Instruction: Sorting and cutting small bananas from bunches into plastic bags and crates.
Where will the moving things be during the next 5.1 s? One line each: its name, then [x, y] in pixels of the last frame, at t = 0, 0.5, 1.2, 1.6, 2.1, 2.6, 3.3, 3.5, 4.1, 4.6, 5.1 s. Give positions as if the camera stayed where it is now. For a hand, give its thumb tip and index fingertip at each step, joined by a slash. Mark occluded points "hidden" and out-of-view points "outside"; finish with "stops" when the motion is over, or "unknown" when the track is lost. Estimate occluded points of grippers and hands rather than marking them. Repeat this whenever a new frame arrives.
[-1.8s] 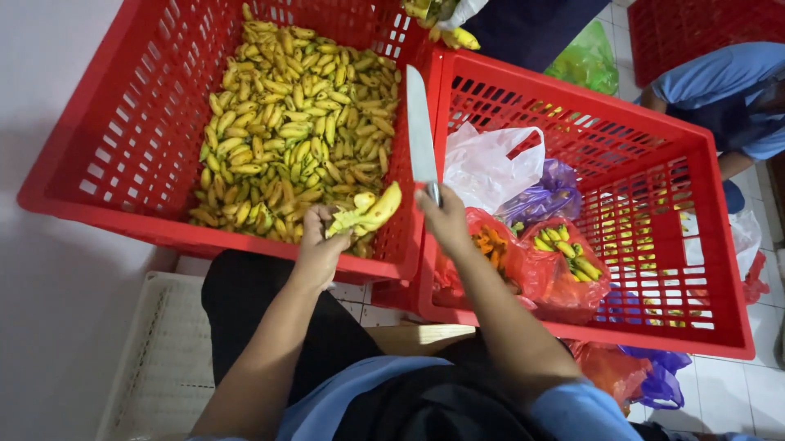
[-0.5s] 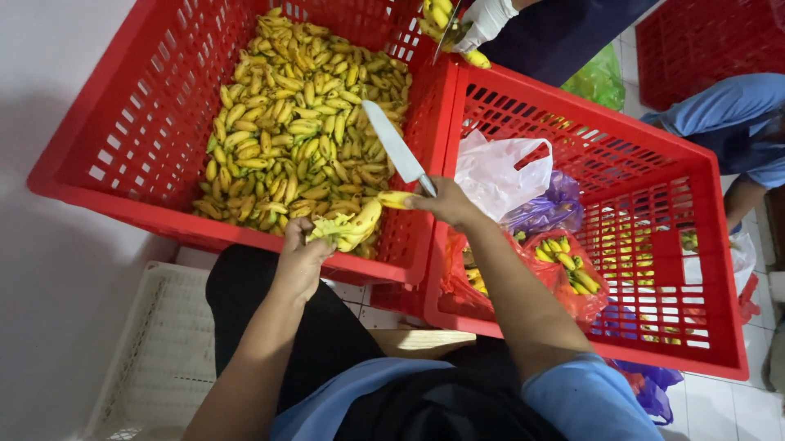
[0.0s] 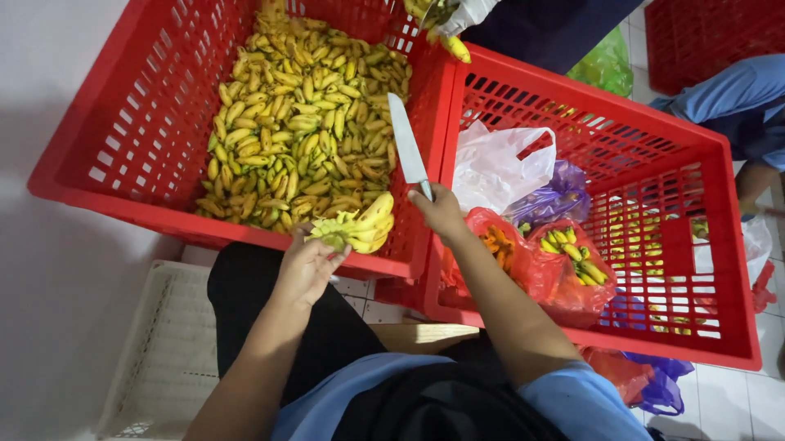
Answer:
large kitchen knife: [408, 147] [432, 184] [383, 273] [373, 273] [375, 275] [362, 272] [455, 206] [530, 218] [616, 250] [578, 247] [579, 246]
small banana bunch: [357, 228] [370, 232] [367, 250] [363, 255] [365, 261] [369, 259] [349, 271] [353, 276] [328, 245] [467, 238] [475, 251]
left hand: [331, 250]/[311, 233] [355, 257]/[344, 237] [369, 286]/[348, 267] [365, 275]/[345, 270] [360, 279]/[358, 271] [358, 283]/[355, 268] [357, 282]/[352, 270] [362, 282]/[347, 271] [347, 257]/[331, 252] [479, 254]/[470, 235] [479, 254]/[480, 238]
right hand: [411, 193]/[416, 194] [442, 231]/[436, 236] [415, 307]/[423, 293] [425, 304]/[432, 288] [420, 301]/[428, 291] [408, 303]/[409, 289] [456, 259]/[464, 257] [516, 265]/[516, 271] [585, 286]/[588, 294] [591, 282]/[605, 280] [585, 287]/[600, 284]

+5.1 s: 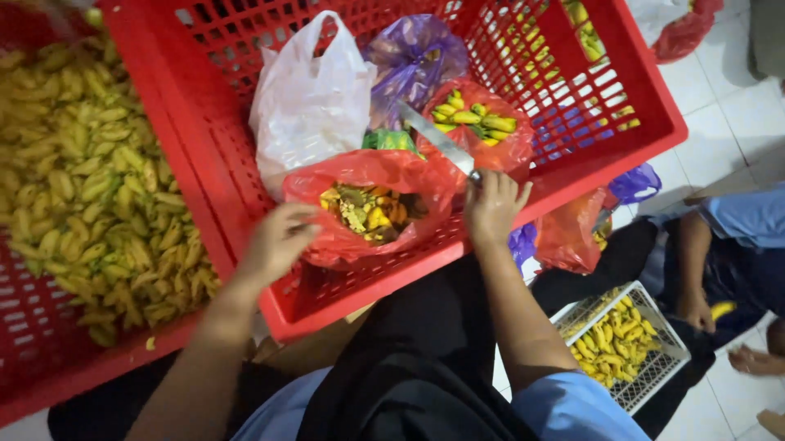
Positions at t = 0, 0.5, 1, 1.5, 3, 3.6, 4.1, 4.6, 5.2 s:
large kitchen knife: [439, 142] [437, 136] [443, 146] [436, 151] [427, 156] stops
left hand: [319, 232]/[317, 210] [157, 332]/[135, 315] [210, 285]/[207, 272] [358, 248]/[356, 217] [383, 182]/[368, 186] [326, 242]/[325, 235] [338, 250]/[338, 249] [342, 251]/[338, 244] [332, 246]/[324, 246]
right hand: [468, 184]/[478, 174] [464, 177]/[472, 171] [467, 188]/[478, 179] [464, 191]/[474, 181] [456, 193]/[467, 181] stops

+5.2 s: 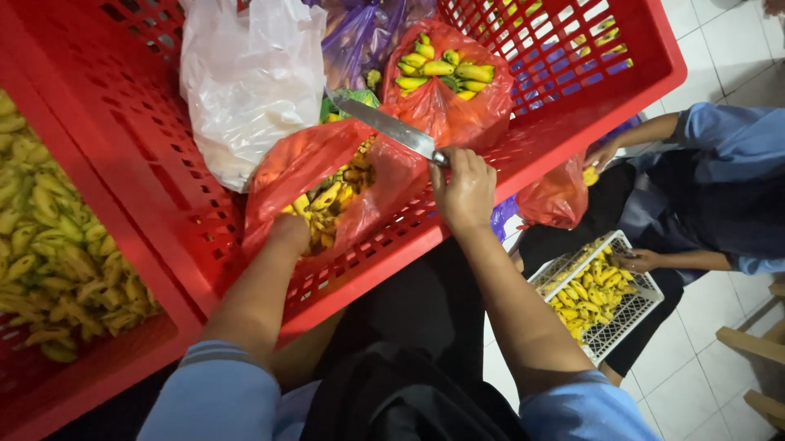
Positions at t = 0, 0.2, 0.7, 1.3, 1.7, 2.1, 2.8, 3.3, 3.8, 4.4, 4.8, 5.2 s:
large fan-shaped banana bunch: hidden hidden hidden hidden hidden hidden hidden hidden hidden hidden [318, 223] [329, 211]
left hand: [303, 228]/[294, 228] [296, 234]/[294, 235] [314, 167]/[309, 169] [362, 175]/[323, 167] [349, 174]/[316, 178] [394, 196]/[385, 180] [324, 207]/[325, 190] [324, 205]/[331, 188] [320, 197]/[328, 194] [314, 211]/[317, 211] [322, 204]/[309, 210] [303, 215]/[323, 186]

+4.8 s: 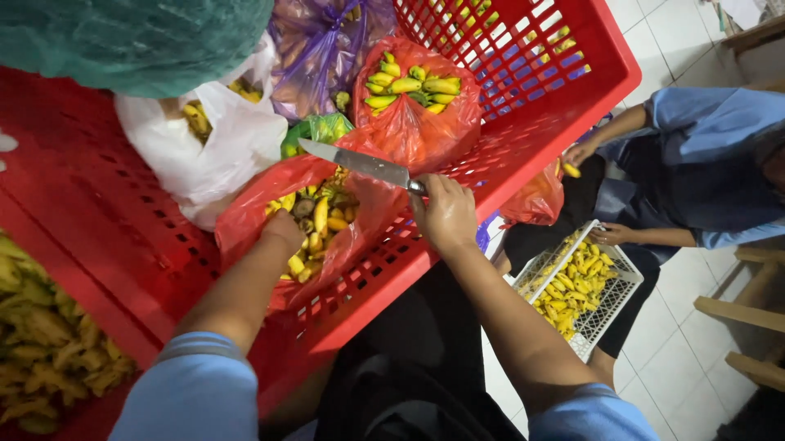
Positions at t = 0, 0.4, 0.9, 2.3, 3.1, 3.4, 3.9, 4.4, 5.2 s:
large kitchen knife: [365, 165] [373, 157] [389, 155] [14, 342] outside [12, 402] [223, 264] [140, 313] outside
large fan-shaped banana bunch: [298, 251] [307, 241] [284, 244] outside [14, 417] [26, 408] [26, 434] [58, 413] [104, 430]
left hand: [300, 231]/[287, 238] [280, 248]/[299, 217] [275, 258]/[254, 216] outside outside [26, 437]/[8, 415] outside outside/[36, 423] outside/[99, 440]
right hand: [411, 197]/[419, 182] [414, 193]/[425, 179] [430, 189]/[440, 183] [87, 405]/[98, 368] outside outside/[103, 429] [261, 304]/[270, 288] [179, 369]/[199, 346] outside

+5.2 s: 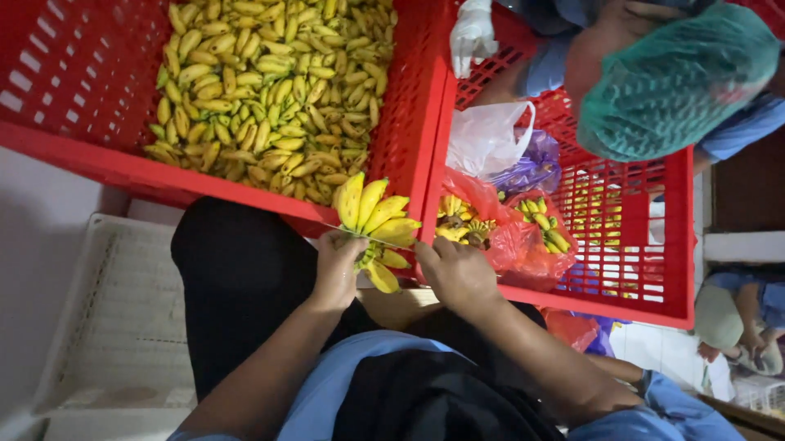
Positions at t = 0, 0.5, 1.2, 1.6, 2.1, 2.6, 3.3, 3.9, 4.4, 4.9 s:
large kitchen knife: [378, 241] [371, 246] [347, 237] [366, 214] [394, 180] [441, 225] [450, 196] [402, 200] [384, 159] [366, 133]
large fan-shaped banana bunch: [372, 228] [375, 235] [369, 230] [361, 211] [375, 181] [401, 179] [405, 183] [406, 184] [391, 157] [397, 154]
left hand: [369, 239]/[345, 233] [367, 253]/[350, 234] [368, 251]/[347, 228] [362, 224]/[344, 209] [382, 214]/[361, 178] [403, 222]/[389, 178] [400, 219]/[382, 167] [400, 222]/[381, 191] [384, 186]/[361, 158] [379, 188]/[358, 161]
right hand: [430, 256]/[422, 249] [436, 258]/[422, 247] [395, 247]/[391, 240] [400, 232]/[401, 223] [437, 230]/[443, 218] [481, 269]/[486, 259] [474, 249]/[474, 243] [431, 256]/[442, 251] [423, 215]/[428, 214] [412, 189]/[409, 192]

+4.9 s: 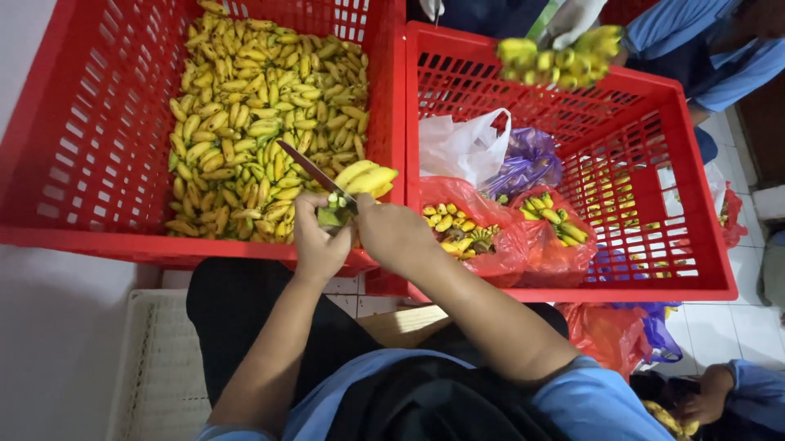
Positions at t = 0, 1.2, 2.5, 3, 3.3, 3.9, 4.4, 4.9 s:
large kitchen knife: [319, 176] [322, 176] [321, 194] [384, 143] [402, 181] [414, 171] [441, 212] [519, 219]
large fan-shaped banana bunch: [356, 189] [339, 195] [330, 198] [309, 195] [322, 200] [364, 229] [399, 250] [458, 250]
left hand: [346, 222]/[321, 202] [332, 217]/[312, 195] [327, 222]/[302, 201] [307, 202]/[280, 181] [298, 201]/[278, 179] [337, 242]/[349, 209] [387, 270]/[384, 247] [444, 269]/[446, 232]
right hand: [372, 218]/[372, 221] [355, 220]/[366, 220] [357, 238]/[368, 234] [387, 199]/[393, 198] [383, 217]/[394, 216] [391, 240]/[405, 204] [439, 251]/[435, 225] [501, 250]/[503, 231]

